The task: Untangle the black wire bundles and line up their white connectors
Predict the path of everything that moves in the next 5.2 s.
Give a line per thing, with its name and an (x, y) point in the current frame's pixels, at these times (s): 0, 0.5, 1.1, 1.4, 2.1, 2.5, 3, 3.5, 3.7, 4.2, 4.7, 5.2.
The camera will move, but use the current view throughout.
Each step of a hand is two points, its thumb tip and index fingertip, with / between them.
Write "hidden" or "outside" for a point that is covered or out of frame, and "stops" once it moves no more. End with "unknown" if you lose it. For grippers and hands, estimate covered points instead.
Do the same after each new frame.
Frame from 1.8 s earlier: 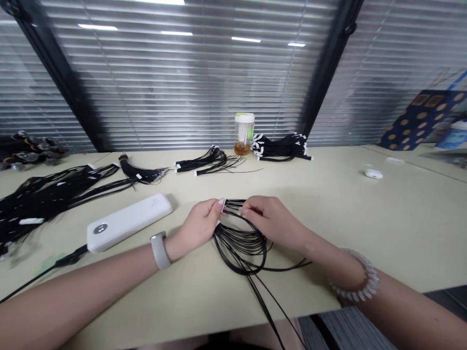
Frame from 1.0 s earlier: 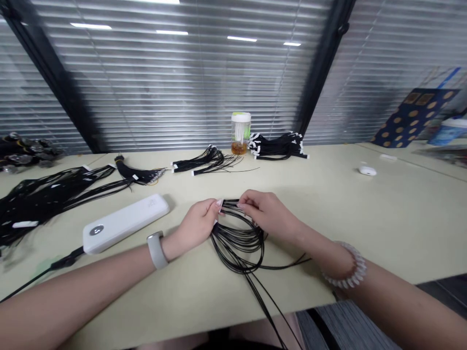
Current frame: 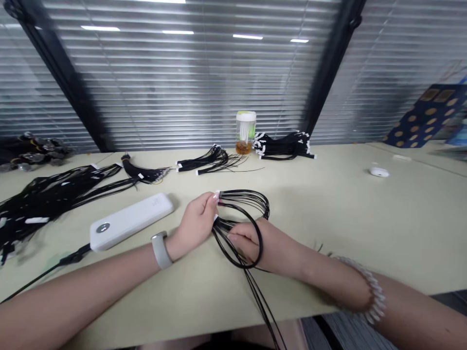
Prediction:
looped black wire bundle with white connectors: (241, 227) (242, 229) (240, 221) (241, 226) (241, 237) (240, 239) (240, 241) (239, 239) (239, 226) (239, 227) (240, 222) (241, 227)
left hand: (218, 196)/(217, 212) (219, 196)/(217, 215) (220, 192)/(219, 211) (221, 193)/(218, 213) (226, 198)/(222, 217) (227, 198)/(220, 219) (227, 200)/(222, 220) (225, 197)/(219, 218) (218, 192)/(216, 211) (219, 194)/(216, 213) (219, 193)/(216, 212) (222, 195)/(216, 214)
right hand: (233, 239)/(248, 252) (246, 243)/(252, 252) (294, 166)/(285, 160) (253, 200)/(248, 202) (243, 209)/(241, 216) (243, 210)/(242, 219) (242, 212)/(243, 220) (236, 220)/(248, 211) (238, 230)/(263, 240) (233, 239)/(243, 251) (267, 195)/(260, 195) (259, 188)/(258, 173)

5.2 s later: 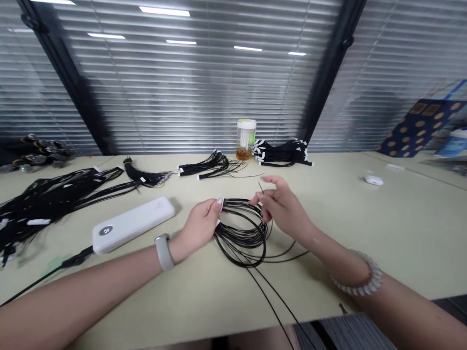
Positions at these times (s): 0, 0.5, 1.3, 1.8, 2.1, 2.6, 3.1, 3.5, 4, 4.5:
looped black wire bundle with white connectors: (242, 231) (243, 241) (243, 244) (242, 240) (236, 223) (237, 222) (240, 227) (244, 232) (243, 227) (236, 216)
left hand: (223, 200)/(218, 218) (227, 204)/(221, 223) (228, 206)/(222, 225) (227, 204)/(221, 223) (217, 195)/(216, 212) (217, 196)/(214, 213) (221, 199)/(218, 215) (223, 201)/(220, 218) (222, 199)/(218, 216) (215, 193)/(216, 209)
right hand: (259, 193)/(258, 179) (242, 217)/(247, 225) (242, 217)/(247, 230) (246, 216)/(244, 222) (245, 220)/(252, 218) (237, 235)/(243, 248) (229, 235)/(241, 250) (230, 237)/(238, 249) (239, 241)/(240, 250) (277, 196)/(270, 198)

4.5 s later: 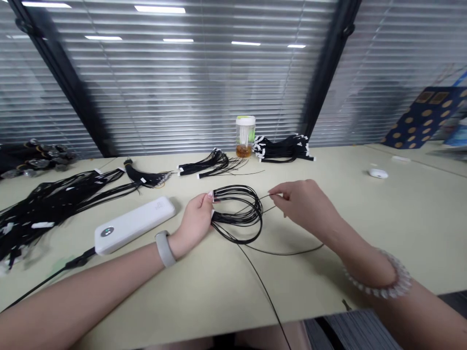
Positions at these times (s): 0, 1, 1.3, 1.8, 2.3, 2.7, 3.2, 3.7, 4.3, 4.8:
looped black wire bundle with white connectors: (237, 214) (235, 208) (233, 208) (236, 208) (236, 208) (236, 207) (241, 229) (241, 238) stops
left hand: (215, 192)/(216, 207) (210, 190)/(213, 206) (208, 190)/(212, 205) (205, 189)/(210, 209) (208, 189)/(210, 208) (209, 189)/(214, 204) (222, 196)/(221, 214) (227, 199)/(224, 220) stops
right hand: (278, 193)/(271, 196) (286, 181)/(279, 169) (280, 197)/(270, 193) (242, 227)/(238, 236) (251, 219)/(253, 230) (281, 177)/(272, 171) (254, 197)/(247, 209) (245, 213)/(247, 218) (243, 214)/(246, 219) (244, 218)/(247, 224)

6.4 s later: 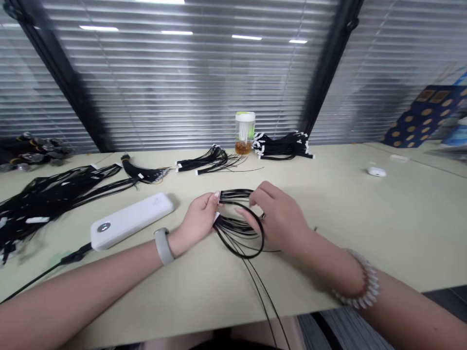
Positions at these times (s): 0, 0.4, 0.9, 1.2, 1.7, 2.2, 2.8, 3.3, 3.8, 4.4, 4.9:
looped black wire bundle with white connectors: (239, 225) (237, 221) (238, 217) (239, 221) (243, 230) (245, 236) (245, 238) (245, 239) (242, 232) (236, 217) (237, 210)
left hand: (221, 193)/(221, 210) (216, 191)/(218, 207) (218, 191)/(219, 207) (221, 193)/(221, 208) (225, 198)/(220, 215) (227, 203)/(221, 219) (228, 204)/(221, 220) (228, 204)/(222, 220) (226, 197)/(221, 215) (217, 189)/(213, 206) (215, 189)/(211, 205)
right hand: (243, 209)/(251, 208) (236, 241)/(248, 250) (267, 212)/(267, 218) (295, 163)/(288, 152) (249, 204)/(240, 203) (242, 210)/(247, 201) (239, 212)/(244, 207) (238, 211)/(242, 205) (248, 211)/(246, 207) (246, 238)/(258, 249) (270, 204)/(270, 211)

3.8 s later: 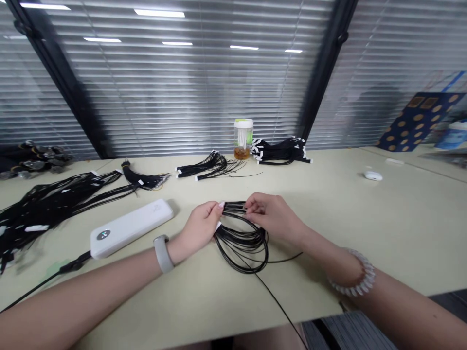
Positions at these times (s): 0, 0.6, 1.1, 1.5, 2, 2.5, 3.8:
looped black wire bundle with white connectors: (242, 237) (235, 222) (236, 215) (240, 226) (240, 237) (240, 237) (239, 241)
left hand: (225, 202)/(220, 220) (216, 195)/(212, 212) (214, 194)/(210, 211) (217, 198)/(215, 215) (224, 201)/(220, 220) stops
right hand: (247, 216)/(245, 212) (246, 244)/(257, 254) (268, 209)/(269, 216) (284, 175)/(282, 159) (252, 208)/(244, 211) (251, 216)/(244, 223) (245, 218)/(245, 227)

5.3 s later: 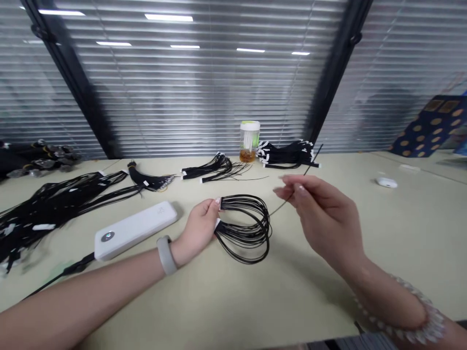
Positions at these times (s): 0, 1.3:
looped black wire bundle with white connectors: (244, 227) (248, 249)
left hand: (221, 199)/(220, 216) (230, 213)/(224, 231)
right hand: (296, 188)/(286, 179) (248, 225)/(248, 235)

